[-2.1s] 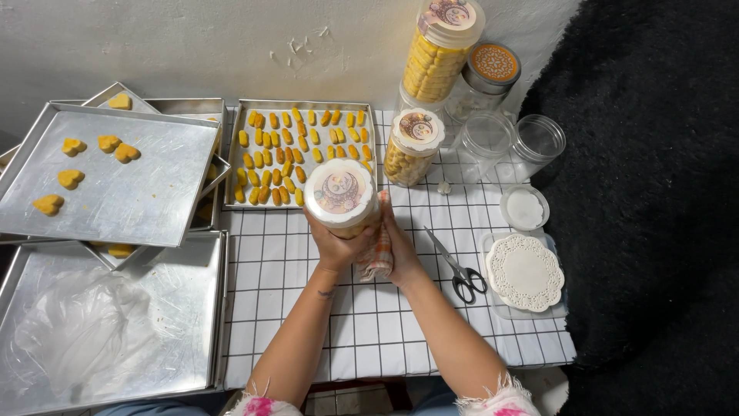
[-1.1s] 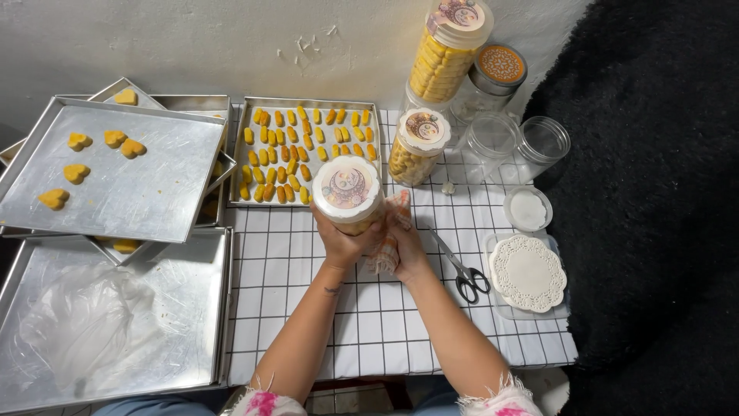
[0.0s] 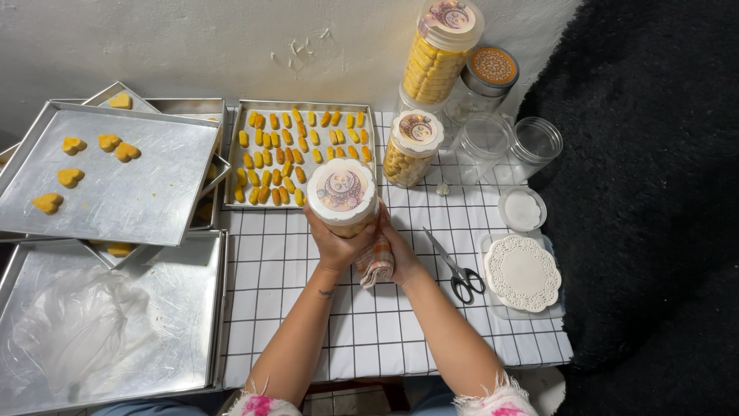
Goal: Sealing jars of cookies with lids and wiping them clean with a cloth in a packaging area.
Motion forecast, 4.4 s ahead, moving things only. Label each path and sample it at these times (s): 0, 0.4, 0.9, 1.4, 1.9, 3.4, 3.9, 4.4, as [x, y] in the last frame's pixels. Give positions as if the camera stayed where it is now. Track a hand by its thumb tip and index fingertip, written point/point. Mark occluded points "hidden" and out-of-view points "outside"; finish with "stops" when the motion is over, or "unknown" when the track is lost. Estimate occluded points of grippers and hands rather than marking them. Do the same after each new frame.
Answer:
clear cookie jar with white sticker lid: [346, 206] [352, 210] [345, 207] [346, 209] [349, 210] [367, 206] [378, 212] [378, 213]
orange plaid cloth: [376, 261] [389, 235] [388, 239] [379, 260] [378, 259] [402, 214] [404, 239] [403, 241]
left hand: [377, 226]/[317, 190] [381, 227]/[322, 191] [377, 227]/[315, 191] [376, 227]/[317, 194] [378, 230]/[319, 194] [383, 220]/[349, 182] [386, 231]/[357, 183] [386, 233]/[359, 180]
right hand: [376, 208]/[368, 195] [385, 213]/[378, 207] [379, 213]/[376, 204] [381, 202]/[367, 196] [385, 199]/[368, 190] [398, 218]/[403, 184] [413, 201]/[402, 177] [416, 201]/[402, 174]

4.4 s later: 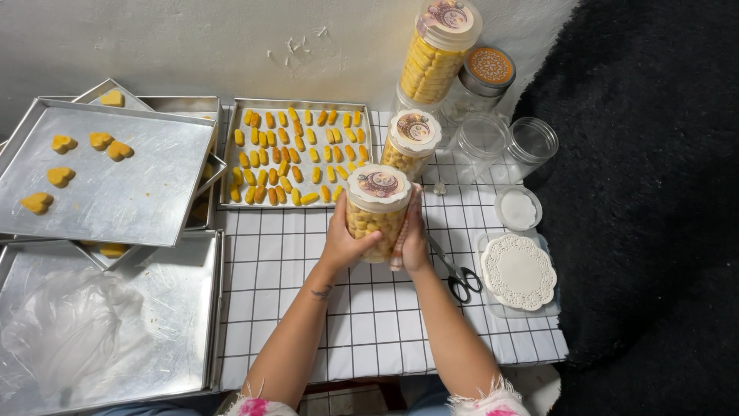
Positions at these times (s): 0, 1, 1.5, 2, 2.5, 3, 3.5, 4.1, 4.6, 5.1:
clear cookie jar with white sticker lid: [376, 213] [371, 207] [364, 205] [362, 207] [366, 211] [373, 213] [372, 206] [367, 210] [360, 209] [366, 215]
orange plaid cloth: [402, 240] [398, 219] [393, 216] [397, 213] [400, 229] [398, 243] [409, 236] [390, 215] [393, 224] [399, 235]
left hand: [384, 233]/[357, 180] [387, 229]/[346, 176] [382, 228]/[341, 176] [377, 222]/[338, 177] [375, 231]/[337, 177] [380, 233]/[344, 175] [364, 216]/[344, 177] [384, 224]/[347, 177] [367, 217]/[335, 174] [371, 227]/[341, 176]
right hand: [415, 201]/[400, 173] [393, 231]/[417, 195] [389, 225]/[408, 192] [394, 218]/[396, 187] [411, 205]/[402, 179] [412, 200]/[397, 180] [410, 195]/[383, 180] [385, 233]/[406, 195] [397, 210]/[391, 182] [389, 204]/[381, 178]

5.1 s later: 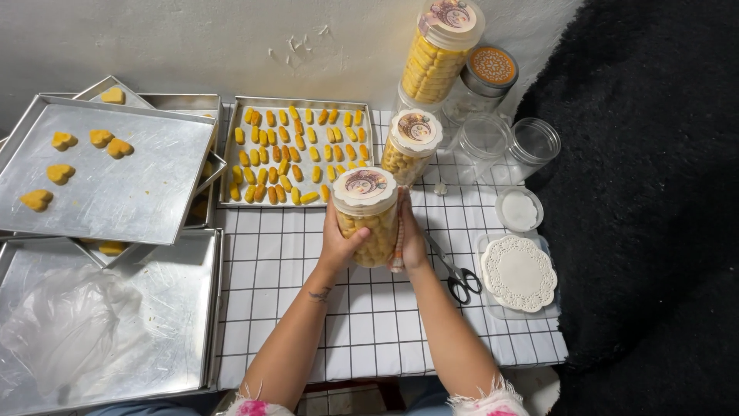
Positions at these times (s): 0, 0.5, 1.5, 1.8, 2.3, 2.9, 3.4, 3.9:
clear cookie jar with white sticker lid: [367, 216] [375, 216] [353, 209] [368, 218] [366, 222] [368, 215] [363, 211] [364, 210]
orange plaid cloth: [400, 237] [409, 223] [388, 223] [398, 228] [396, 254] [385, 260] [399, 212] [400, 209]
left hand: [371, 228]/[342, 177] [390, 241]/[351, 183] [358, 216]/[328, 178] [374, 228]/[344, 180] [371, 252]/[341, 183] [394, 242]/[338, 186] [380, 232]/[331, 180] [371, 223]/[342, 180]
right hand: [390, 206]/[382, 179] [412, 219]/[414, 188] [394, 218]/[387, 189] [411, 213]/[401, 185] [392, 200]/[366, 198] [397, 200]/[377, 202] [398, 216]/[400, 200] [405, 212]/[397, 188]

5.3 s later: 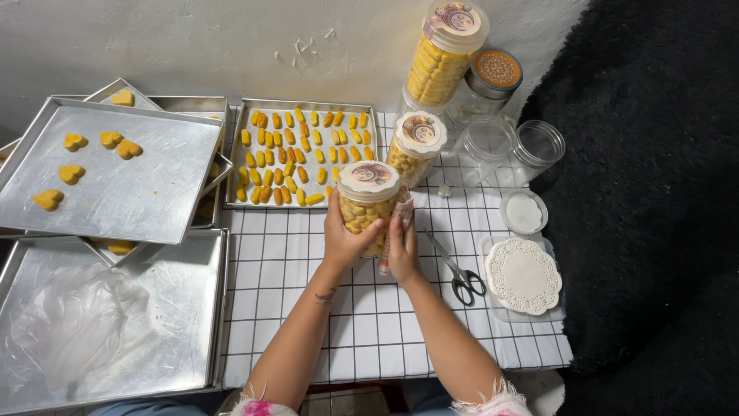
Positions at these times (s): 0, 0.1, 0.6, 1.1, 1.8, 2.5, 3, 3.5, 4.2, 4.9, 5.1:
clear cookie jar with white sticker lid: [367, 208] [376, 210] [370, 215] [377, 203] [362, 210] [359, 208] [366, 214] [344, 207] [346, 211] [373, 215] [355, 207]
orange plaid cloth: [400, 216] [408, 214] [402, 252] [413, 212] [400, 211] [396, 208] [402, 227] [374, 248] [383, 245] [408, 223] [392, 214]
left hand: [382, 221]/[344, 177] [390, 228]/[352, 179] [365, 230]/[345, 175] [394, 230]/[353, 180] [370, 216]/[343, 181] [367, 217]/[338, 178] [371, 231]/[352, 187] [361, 226]/[322, 191] [369, 239]/[320, 193] [377, 232]/[360, 187] [364, 215]/[333, 181]
right hand: [396, 217]/[400, 187] [407, 220]/[417, 193] [388, 197]/[362, 196] [419, 207]/[412, 196] [398, 212]/[390, 188] [396, 219]/[386, 193] [405, 194]/[383, 187] [389, 206]/[363, 202] [388, 206]/[378, 214] [412, 211]/[403, 186] [393, 221]/[394, 191]

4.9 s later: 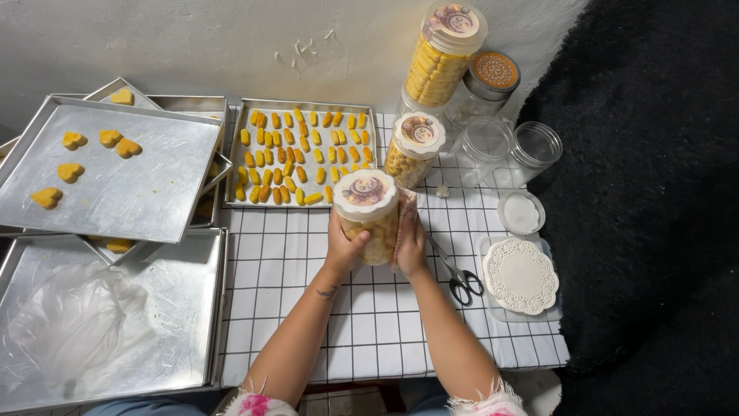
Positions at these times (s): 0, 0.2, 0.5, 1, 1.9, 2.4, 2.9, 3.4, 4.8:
clear cookie jar with white sticker lid: [368, 215] [350, 208] [373, 217] [372, 216] [358, 209] [353, 209] [361, 212] [367, 216] [370, 213]
orange plaid cloth: [403, 223] [387, 214] [407, 217] [407, 214] [395, 210] [392, 209] [396, 208] stops
left hand: [373, 232]/[355, 187] [360, 215]/[328, 181] [376, 229]/[356, 187] [381, 227]/[355, 186] [365, 210]/[342, 180] [349, 203]/[340, 173] [363, 207]/[352, 174] [371, 217]/[354, 179] [377, 220]/[357, 185]
right hand: [408, 211]/[398, 186] [388, 221]/[389, 191] [413, 211]/[407, 186] [404, 221]/[412, 189] [389, 220]/[389, 193] [391, 216]/[384, 191] [398, 213]/[395, 185] [407, 211]/[400, 184] [398, 221]/[409, 184]

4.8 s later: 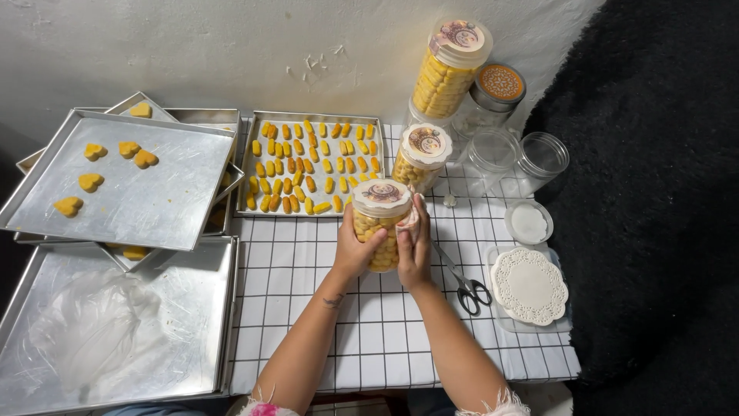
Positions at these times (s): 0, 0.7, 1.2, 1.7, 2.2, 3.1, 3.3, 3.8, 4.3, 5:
clear cookie jar with white sticker lid: [380, 223] [382, 226] [378, 222] [363, 214] [363, 218] [369, 223] [374, 212] [386, 225] [366, 221] [388, 226]
orange plaid cloth: [410, 220] [412, 223] [406, 230] [388, 229] [394, 223] [399, 265] [397, 265] [416, 224] [395, 259] [427, 220]
left hand: [387, 230]/[367, 196] [392, 240]/[366, 198] [395, 237]/[358, 197] [379, 226]/[341, 195] [365, 218]/[341, 189] [362, 235]/[351, 188] [351, 215]/[346, 187] [395, 242]/[368, 194] [385, 246]/[339, 193] [405, 251]/[368, 192]
right hand: [407, 230]/[418, 195] [409, 234]/[426, 198] [402, 239]/[417, 205] [392, 243]/[399, 208] [396, 231]/[400, 199] [398, 210]/[369, 204] [414, 220]/[400, 198] [420, 230]/[429, 199] [397, 207]/[370, 208] [430, 234]/[436, 202]

